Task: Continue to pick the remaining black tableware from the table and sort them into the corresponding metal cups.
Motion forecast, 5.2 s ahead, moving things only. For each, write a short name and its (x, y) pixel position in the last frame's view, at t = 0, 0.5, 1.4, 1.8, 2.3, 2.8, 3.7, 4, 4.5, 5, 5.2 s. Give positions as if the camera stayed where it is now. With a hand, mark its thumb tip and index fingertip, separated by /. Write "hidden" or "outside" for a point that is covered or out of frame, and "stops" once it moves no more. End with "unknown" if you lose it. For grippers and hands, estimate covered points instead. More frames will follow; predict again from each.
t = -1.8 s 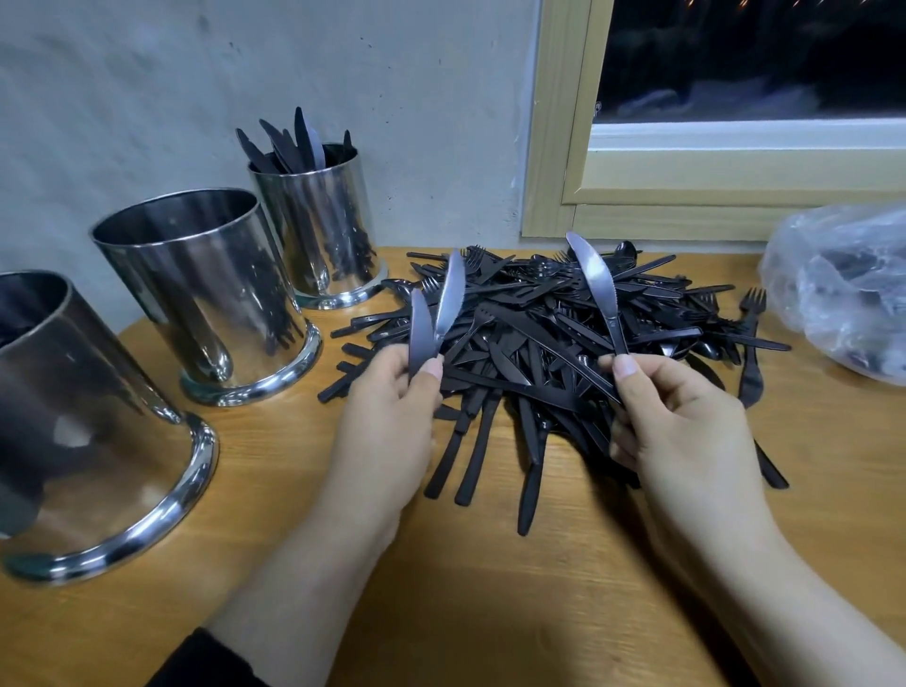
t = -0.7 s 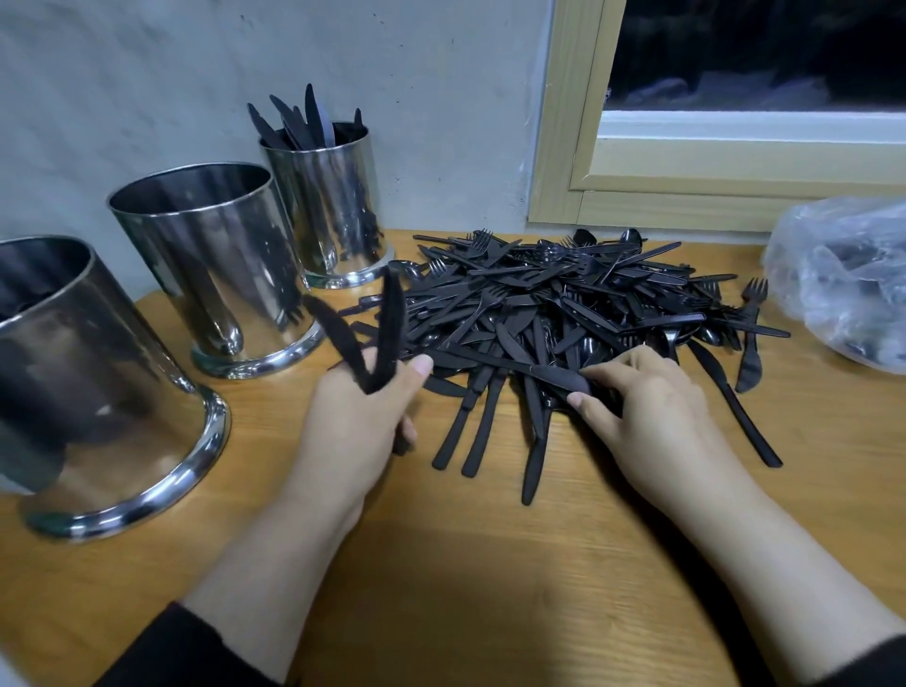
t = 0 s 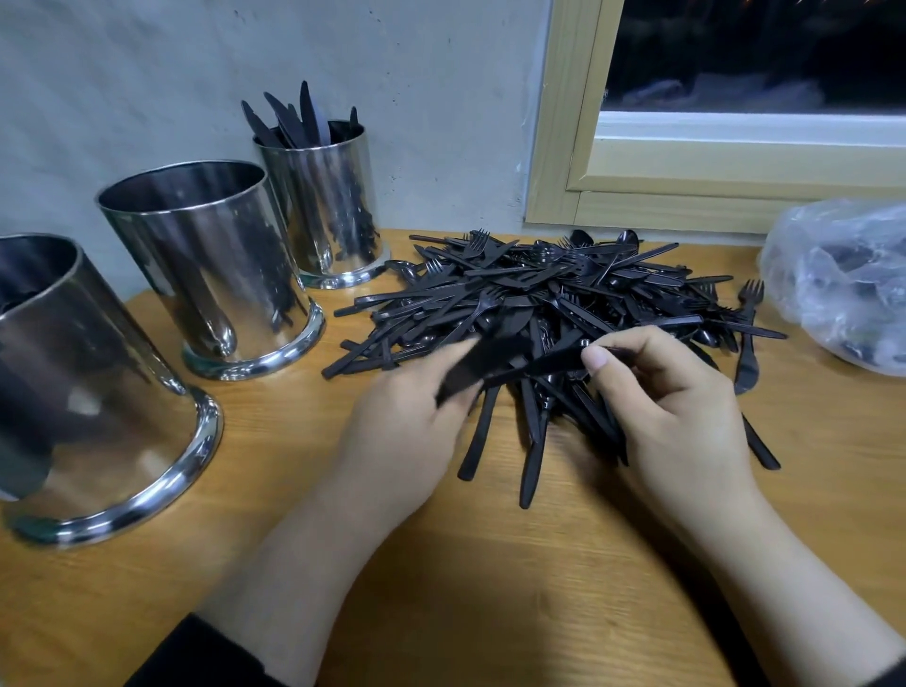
bunch of black plastic knives: (467, 371) (381, 338) (399, 365) (290, 335) (325, 351) (307, 359) (259, 333) (271, 334) (294, 332) (372, 344) (381, 354)
black plastic knife: (528, 365) (529, 370) (454, 386) hidden hidden hidden hidden hidden hidden hidden hidden
black plastic knife: hidden hidden hidden (383, 379) (383, 379) (383, 379) (371, 367) (375, 367) (379, 348) hidden hidden
pair of black plastic knives: (484, 418) (484, 418) (484, 418) (456, 413) (480, 424) (493, 438) stops
left hand: (481, 365)/(498, 366) (416, 335)/(415, 389) (450, 342)/(458, 379) (318, 320)/(344, 347) (355, 340)/(376, 355) (341, 338)/(374, 354) (294, 319)/(299, 348) (306, 322)/(330, 350) (321, 319)/(348, 312) (390, 363)/(390, 395) (399, 368)/(397, 396)
right hand: (587, 354)/(581, 366) (556, 411)/(574, 407) (486, 427)/(498, 427) (484, 371)/(474, 352) (473, 376)/(481, 376) (551, 327)/(536, 329) (381, 403)/(376, 389) (370, 397)/(383, 368) (443, 341)/(420, 348) (480, 364)/(514, 381) (472, 380)/(510, 378)

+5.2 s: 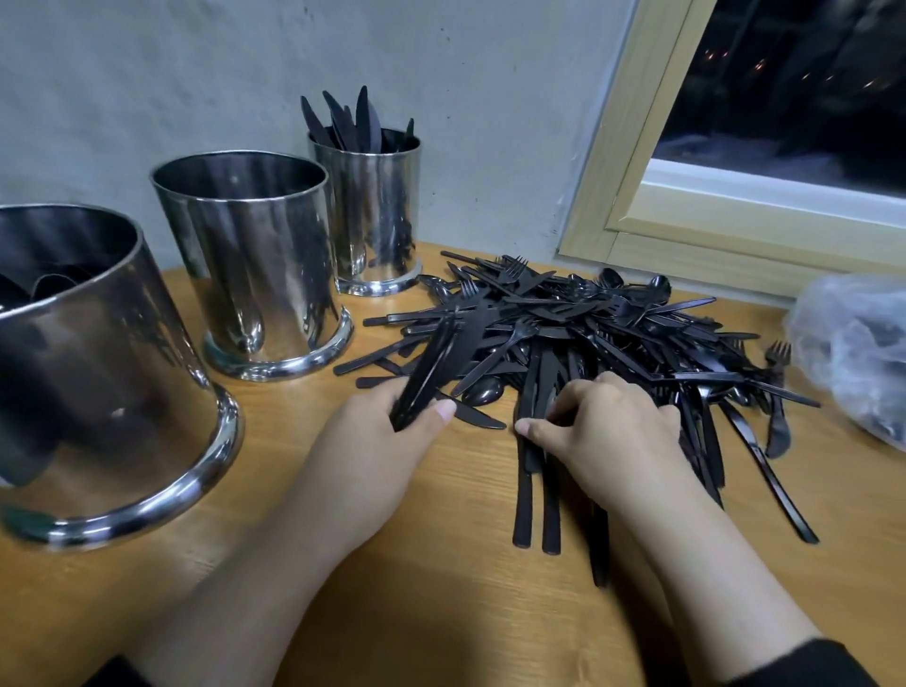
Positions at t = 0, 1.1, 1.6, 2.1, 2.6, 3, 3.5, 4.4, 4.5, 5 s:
bunch of black plastic knives: (429, 377) (403, 371) (437, 381) (436, 381) (438, 379) (434, 377) (429, 376) (423, 375) stops
black plastic knife: (538, 422) (423, 379) hidden hidden hidden hidden hidden hidden hidden hidden
pair of black plastic knives: (538, 479) (538, 479) (568, 477) (565, 472) (550, 453) (550, 454) (548, 453) (558, 419) (561, 419) (565, 399)
left hand: (447, 394)/(441, 424) (440, 361)/(449, 407) (457, 389)/(465, 391) (460, 388)/(467, 396) (461, 390)/(468, 405) (458, 390)/(466, 402) (454, 388)/(464, 401) (446, 386)/(459, 398) stops
right hand: (511, 413)/(546, 415) (519, 392)/(535, 430) (534, 463)/(576, 458) (538, 464)/(577, 461) (529, 460)/(555, 455) (531, 465)/(559, 460) (527, 461)/(554, 452) (565, 436)/(581, 446) (567, 436)/(584, 446) (583, 418)/(602, 426)

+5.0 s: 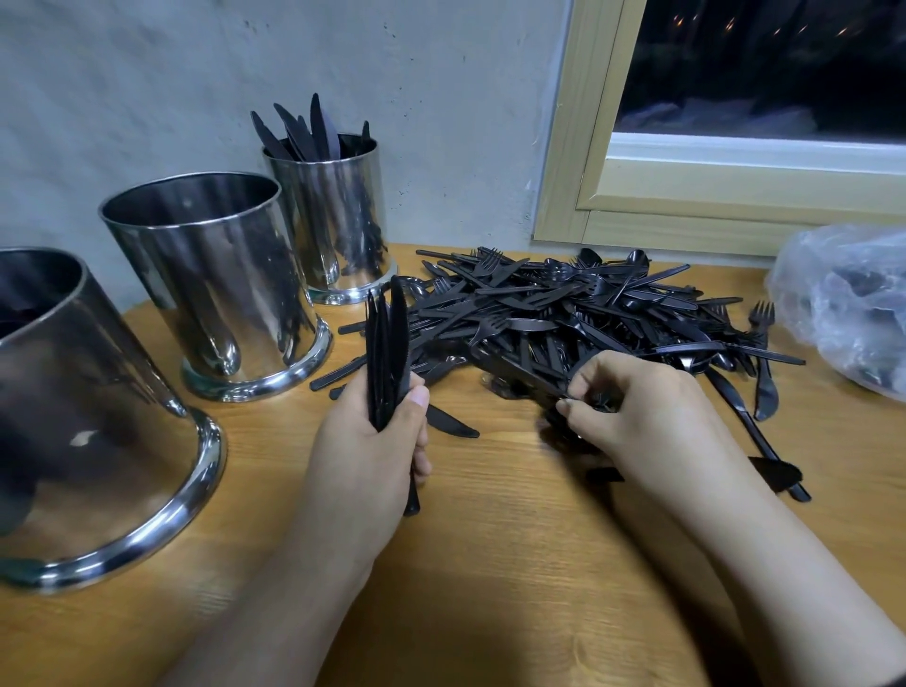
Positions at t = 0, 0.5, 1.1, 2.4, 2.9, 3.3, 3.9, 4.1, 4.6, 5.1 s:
bunch of black plastic knives: (386, 375) (372, 378) (371, 374) outside (311, 139) stops
pair of black plastic knives: (538, 385) (518, 366) hidden hidden hidden hidden hidden hidden hidden hidden
bunch of black plastic spoons and forks: (715, 475) (715, 475) (715, 475) (715, 475) (715, 475) (715, 475) (804, 468) (775, 470) (541, 392) (437, 369)
black plastic spoon: hidden hidden hidden hidden hidden (568, 427) (576, 430) (578, 430) (583, 432) (586, 421)
left hand: (416, 382)/(428, 397) (427, 368)/(424, 412) (422, 360)/(427, 405) (301, 273)/(303, 236) (310, 282)/(322, 265) (489, 372)/(500, 358) (658, 454)/(645, 420) (660, 454)/(653, 419) (474, 399)/(498, 410) (422, 381)/(456, 378)
right hand: (561, 402)/(580, 408) (518, 393)/(525, 397) (472, 393)/(462, 392) outside (355, 60)/(417, 107) (640, 274)/(628, 297) (739, 429)/(733, 412) (715, 443)/(704, 428) (583, 434)/(584, 407) (583, 409)/(592, 423)

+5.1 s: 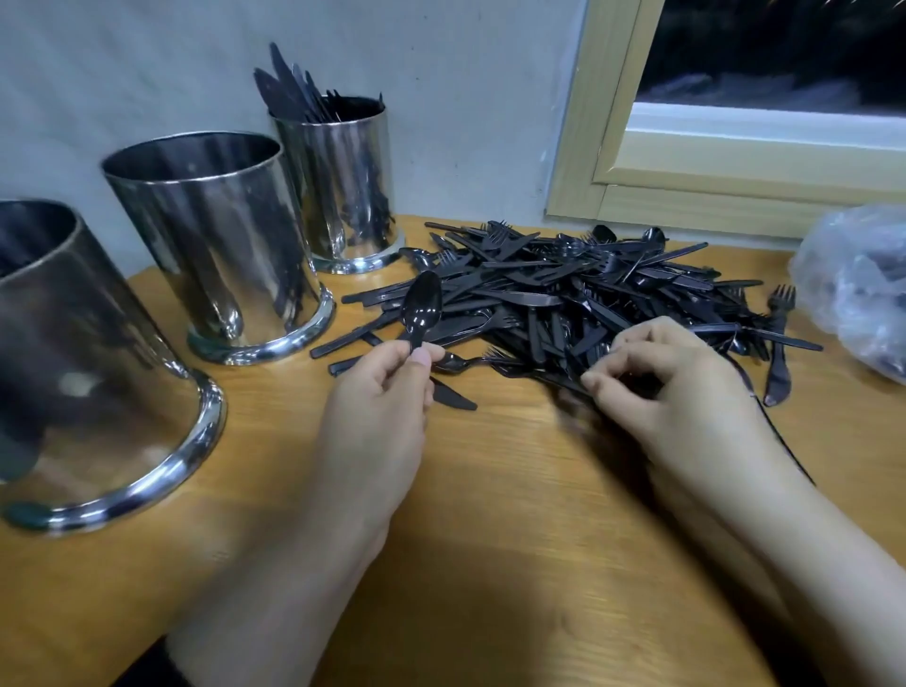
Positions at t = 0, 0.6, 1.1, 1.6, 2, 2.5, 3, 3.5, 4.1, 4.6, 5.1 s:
bunch of black plastic spoons and forks: (418, 326) (544, 357) (318, 309) (308, 304) (478, 311) (507, 312) (481, 313) (461, 331) (285, 295) (328, 288) (483, 342)
black plastic spoon: (583, 397) (567, 361) hidden hidden hidden hidden hidden hidden hidden hidden hidden
black plastic spoon: (460, 363) (460, 363) (464, 366) (462, 350) (498, 322) hidden hidden hidden hidden hidden hidden
black plastic fork: (535, 373) (535, 373) (535, 373) (535, 373) (535, 373) (535, 373) (549, 394) (503, 361) (369, 296) (410, 292) hidden
black plastic fork: hidden hidden hidden hidden hidden hidden hidden hidden (496, 325) (512, 374) (541, 379)
left hand: (419, 349)/(453, 348) (535, 377)/(566, 411) (358, 333)/(392, 348) (336, 335)/(379, 335) (463, 342)/(491, 396) (491, 339)/(524, 351) (478, 330)/(500, 363) (508, 353)/(525, 384) (347, 319)/(382, 315) (385, 310)/(411, 339) (512, 361)/(500, 438)
right hand: (583, 386)/(591, 399) (581, 348)/(580, 372) (480, 369)/(456, 352) (465, 361)/(461, 355) (497, 324)/(499, 364) (674, 340)/(673, 352) (558, 402)/(565, 393) (518, 408)/(543, 435) (503, 326)/(497, 313) (562, 344)/(557, 361) (573, 338)/(566, 312)

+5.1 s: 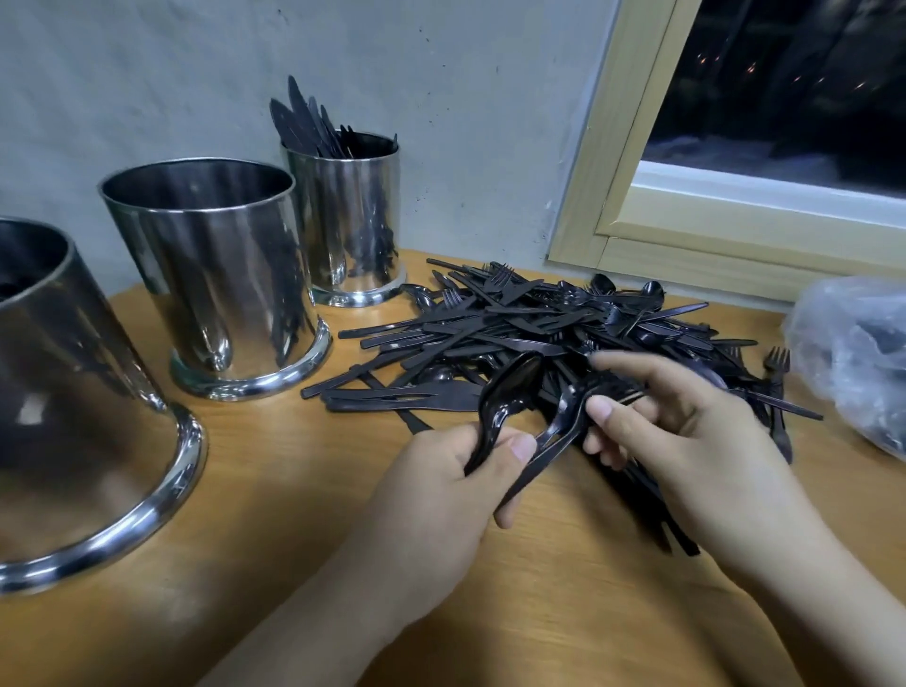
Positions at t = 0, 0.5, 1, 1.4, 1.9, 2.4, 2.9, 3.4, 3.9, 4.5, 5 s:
bunch of black plastic spoons and forks: (510, 418) (415, 374) (378, 369) (419, 385) (567, 403) (588, 394) (586, 395) (563, 378) (598, 411) (612, 416) (607, 417)
black plastic spoon: hidden hidden (529, 385) (534, 392) (566, 421) hidden hidden hidden hidden hidden hidden
black plastic fork: hidden hidden hidden hidden hidden hidden (776, 342) (698, 435) (663, 440) hidden hidden
left hand: (526, 425)/(508, 507) (422, 388)/(436, 375) (397, 411)/(420, 390) (440, 378)/(465, 408) (569, 409)/(601, 447) (602, 396)/(602, 440) (592, 432)/(613, 409) (571, 406)/(610, 403) (602, 442)/(631, 424) (614, 442)/(652, 454) (603, 441)/(625, 426)
right hand: (589, 404)/(582, 375) (526, 393)/(539, 387) (579, 401)/(584, 432) (589, 417)/(582, 478) (583, 480)/(622, 545) (790, 403)/(794, 370) (841, 340)/(824, 340) (790, 391)/(785, 364) (738, 391)/(765, 416) (784, 366)/(785, 376) (725, 411)/(727, 375)

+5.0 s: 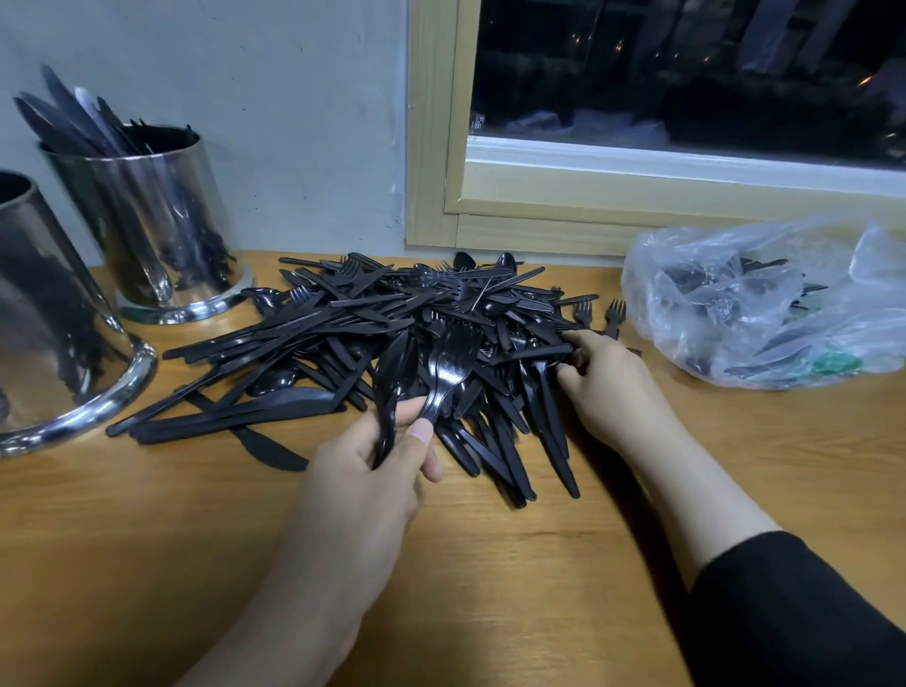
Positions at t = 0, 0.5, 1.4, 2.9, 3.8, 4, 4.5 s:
bunch of black plastic spoons and forks: (413, 394) (410, 388) (427, 407) (420, 410) (407, 399) (413, 399) (405, 401)
black plastic fork: (531, 353) (537, 358) (466, 413) hidden hidden hidden hidden
black plastic fork: hidden hidden (554, 491) (460, 423) hidden hidden hidden
left hand: (414, 418)/(427, 399) (407, 415)/(423, 394) (432, 421)/(463, 415) (422, 428)/(436, 405) (414, 416)/(427, 478) stops
right hand: (560, 365)/(563, 331) (589, 342)/(585, 352) (500, 340)/(510, 344) (511, 357)/(519, 359) (524, 355)/(502, 323) (516, 362)/(496, 330) (526, 378)/(495, 344)

